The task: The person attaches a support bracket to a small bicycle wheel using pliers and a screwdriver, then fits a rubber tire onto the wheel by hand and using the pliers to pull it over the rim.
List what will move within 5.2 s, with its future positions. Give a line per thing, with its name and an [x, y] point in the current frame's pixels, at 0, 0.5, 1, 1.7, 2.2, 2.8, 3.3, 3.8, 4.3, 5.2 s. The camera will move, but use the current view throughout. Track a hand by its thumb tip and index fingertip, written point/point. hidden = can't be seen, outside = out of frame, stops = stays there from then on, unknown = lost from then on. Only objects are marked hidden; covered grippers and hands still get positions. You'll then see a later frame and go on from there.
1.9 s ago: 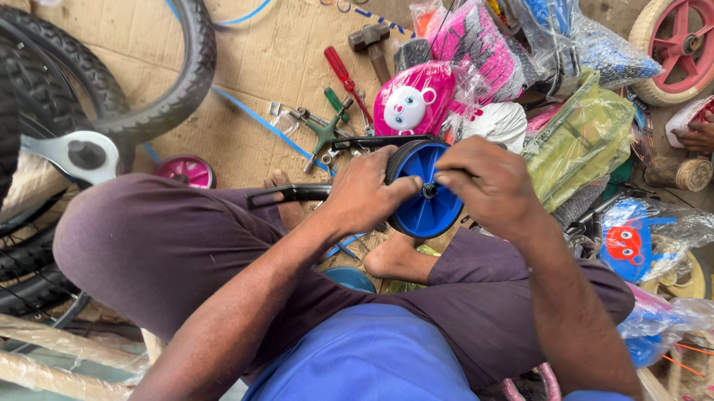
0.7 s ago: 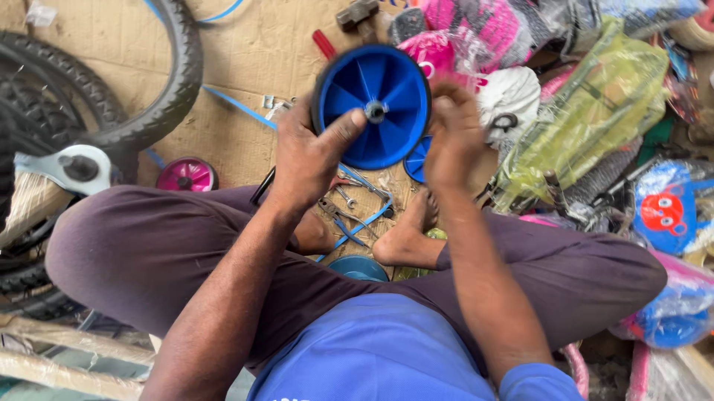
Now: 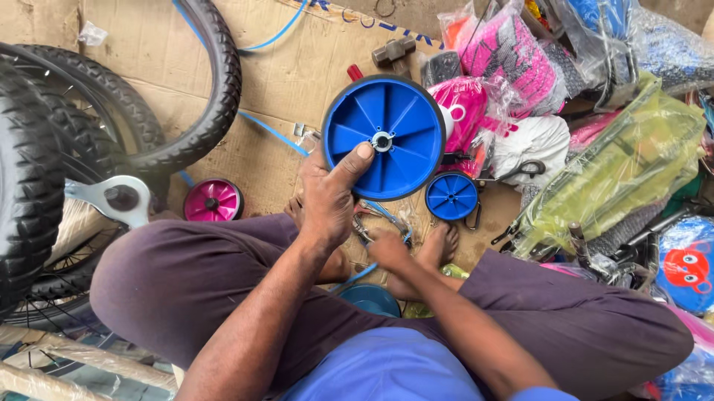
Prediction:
blue training wheel with black bracket: [383, 139] [397, 153] [418, 172] [436, 190] [441, 206] [446, 209] [446, 212] [407, 178] [433, 212] [436, 224]
blue-handled pliers: [364, 232] [381, 230] [403, 228] [488, 264] [473, 263] [475, 259] [482, 254] [500, 226] [483, 277] [495, 278]
left hand: [364, 149]/[360, 127] [383, 155]/[380, 147] [416, 189]/[393, 161] [428, 199]/[416, 162] [432, 223]/[423, 184] [437, 225]/[434, 190] [431, 233]/[440, 197] [402, 183]/[395, 158] [427, 218]/[417, 178] [428, 230]/[424, 187]
right hand: [368, 244]/[373, 240] [384, 231]/[390, 196] [397, 234]/[389, 216] [466, 304]/[469, 271] [465, 314]/[476, 256] [471, 304]/[477, 249] [495, 283]/[504, 236] [483, 257]/[483, 245] [517, 338]/[479, 313] [539, 334]/[475, 278]

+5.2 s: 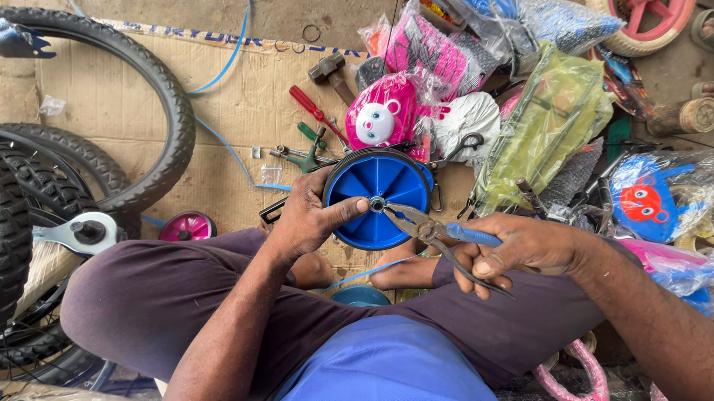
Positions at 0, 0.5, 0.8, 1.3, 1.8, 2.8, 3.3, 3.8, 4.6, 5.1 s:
blue training wheel with black bracket: [377, 200] [365, 165] [342, 159] [409, 287] [413, 317] [416, 323] [419, 326] [428, 303] [429, 276] [259, 119]
blue-handled pliers: [440, 234] [382, 205] [318, 216] [478, 254] [458, 298] [433, 287] [418, 288] [454, 267] [439, 258] [376, 204]
left hand: [367, 205]/[362, 174] [361, 175]/[346, 161] [333, 164]/[330, 159] [400, 279]/[405, 256] [406, 310]/[412, 285] [406, 332]/[421, 289] [409, 347]/[425, 289] [421, 304]/[422, 270] [420, 277]/[405, 250] [252, 128]/[223, 107]
right hand: [482, 268]/[430, 242] [401, 262]/[384, 261] [348, 276]/[335, 261] [514, 287]/[484, 238] [519, 279]/[471, 248] [477, 259]/[445, 248] [443, 238]/[416, 247] [540, 257]/[491, 223] [517, 275]/[481, 235] [403, 215]/[390, 199]

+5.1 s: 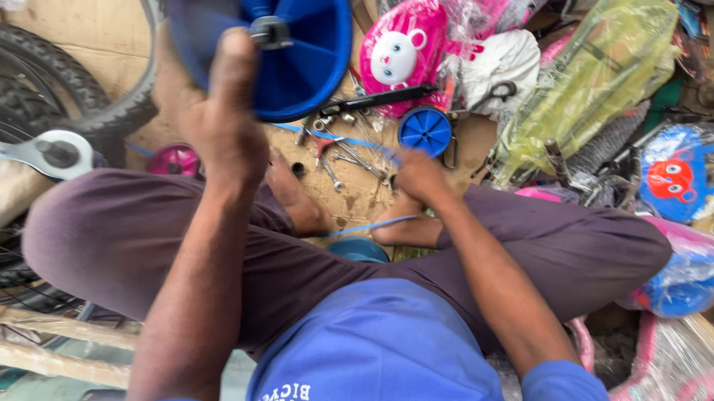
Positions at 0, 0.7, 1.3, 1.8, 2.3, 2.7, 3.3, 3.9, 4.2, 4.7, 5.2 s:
blue training wheel with black bracket: [266, 33] [330, 85] [362, 116] [381, 109] [380, 113] [377, 114] [380, 118] [389, 133] [388, 138] stops
blue-handled pliers: [390, 159] [321, 197] stops
black plastic cap nut: hidden hidden hidden [506, 152] [545, 137] [538, 142] [527, 150] [453, 144] [396, 139] [405, 139] [430, 131]
small clear plastic wrapper: hidden hidden [418, 48] [533, 156] [524, 146] [569, 116] [511, 138] hidden hidden hidden hidden
left hand: [256, 44]/[217, 9] [252, 91]/[281, 104] [319, 111]/[327, 88] [352, 91]/[348, 86] [349, 102]/[345, 89] [346, 107]/[344, 84] [352, 112]/[349, 89] [342, 119]/[357, 107] [347, 116]/[361, 111] [353, 115]/[365, 125] [359, 115]/[364, 119]
right hand: [405, 171]/[392, 152] [396, 180]/[397, 173] [452, 106]/[465, 102] [564, 123]/[523, 111] [561, 145]/[549, 108] [561, 137]/[561, 119] [523, 156]/[516, 134] [416, 160]/[440, 140] [384, 157]/[400, 139] [403, 158]/[428, 110] [443, 146]/[457, 99]

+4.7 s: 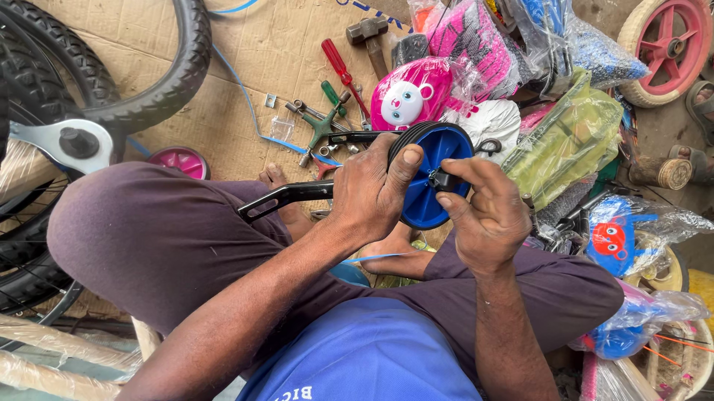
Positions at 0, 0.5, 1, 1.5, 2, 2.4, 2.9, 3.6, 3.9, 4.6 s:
blue training wheel with black bracket: [432, 176] [427, 176] [428, 175] [427, 176] [427, 173] [426, 174] [425, 190] [431, 198] [433, 194] [456, 194]
black plastic cap nut: [445, 180] [466, 177] [448, 180] [437, 180] [441, 178] [434, 177] [428, 197] hidden hidden [461, 192]
left hand: [416, 154]/[403, 159] [416, 153]/[401, 154] [420, 157]/[405, 151] [424, 157]/[403, 154] [424, 156]/[400, 154] [422, 157]/[399, 156] [425, 175]/[406, 171] [438, 188]/[415, 176] [444, 177]/[417, 176] [438, 152]/[435, 133]
right hand: [438, 196]/[473, 160] [478, 192]/[495, 154] [444, 194]/[454, 165] [437, 195]/[443, 168] [436, 191]/[445, 166] [431, 191]/[441, 170] [427, 212]/[434, 192] [475, 129]/[450, 134] [481, 129]/[436, 149] [511, 167]/[490, 143]

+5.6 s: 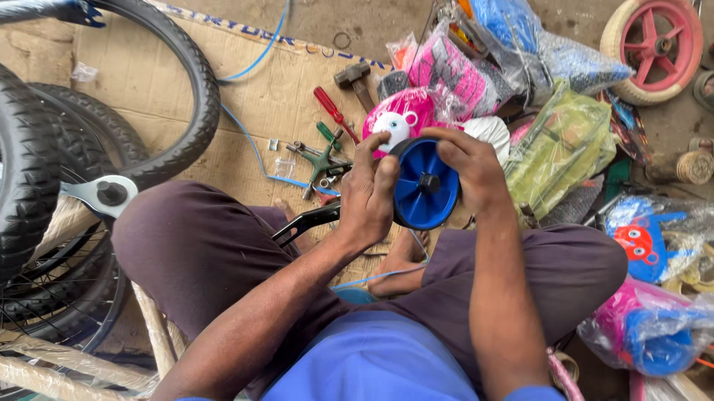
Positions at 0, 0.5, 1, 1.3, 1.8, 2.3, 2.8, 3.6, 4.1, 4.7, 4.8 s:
blue training wheel with black bracket: [424, 183] [361, 114] [394, 149] [408, 164] [409, 171] [408, 168] [405, 168] [407, 168] [411, 171] stops
black plastic cap nut: [428, 183] [359, 111] [400, 152] [420, 177] [425, 187] [424, 181] [422, 181] [422, 181] [426, 187] stops
left hand: [388, 159]/[383, 140] [306, 111]/[324, 109] [367, 151]/[360, 111] [396, 181]/[381, 129] [407, 186]/[392, 132] [396, 173]/[389, 134] [395, 172]/[386, 136] [396, 169]/[387, 143] [407, 179]/[392, 145] [408, 183]/[394, 150] [405, 180]/[395, 151]
right hand: [437, 143]/[427, 130] [378, 209]/[379, 195] [446, 161]/[454, 156] [409, 194]/[426, 159] [418, 203]/[422, 171] [415, 199]/[421, 169] [413, 197]/[424, 168] [409, 191]/[427, 164] [416, 202]/[424, 174] [424, 209]/[416, 174] [423, 207]/[416, 174]

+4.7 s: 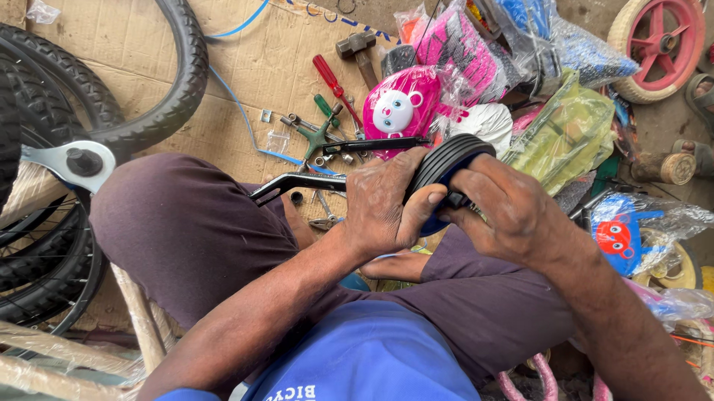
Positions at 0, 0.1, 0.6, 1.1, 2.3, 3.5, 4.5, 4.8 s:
blue training wheel with black bracket: [451, 183] [449, 181] [453, 177] [453, 186] [447, 175] [473, 277] [483, 255] [484, 257]
black plastic cap nut: [456, 199] [455, 196] [461, 191] [461, 201] [458, 189] [478, 293] [480, 265] [487, 259]
left hand: [445, 193]/[429, 150] [443, 189]/[431, 152] [444, 191]/[428, 145] [447, 196]/[429, 150] [440, 180]/[424, 140] [470, 273]/[438, 273] [482, 236]/[452, 246] [479, 201]/[464, 219]
right hand: [451, 217]/[452, 181] [450, 214]/[451, 180] [441, 205]/[477, 175] [448, 216]/[464, 185] [442, 197]/[471, 178] [468, 298]/[493, 282] [472, 283]/[490, 262] [534, 260]/[538, 244]

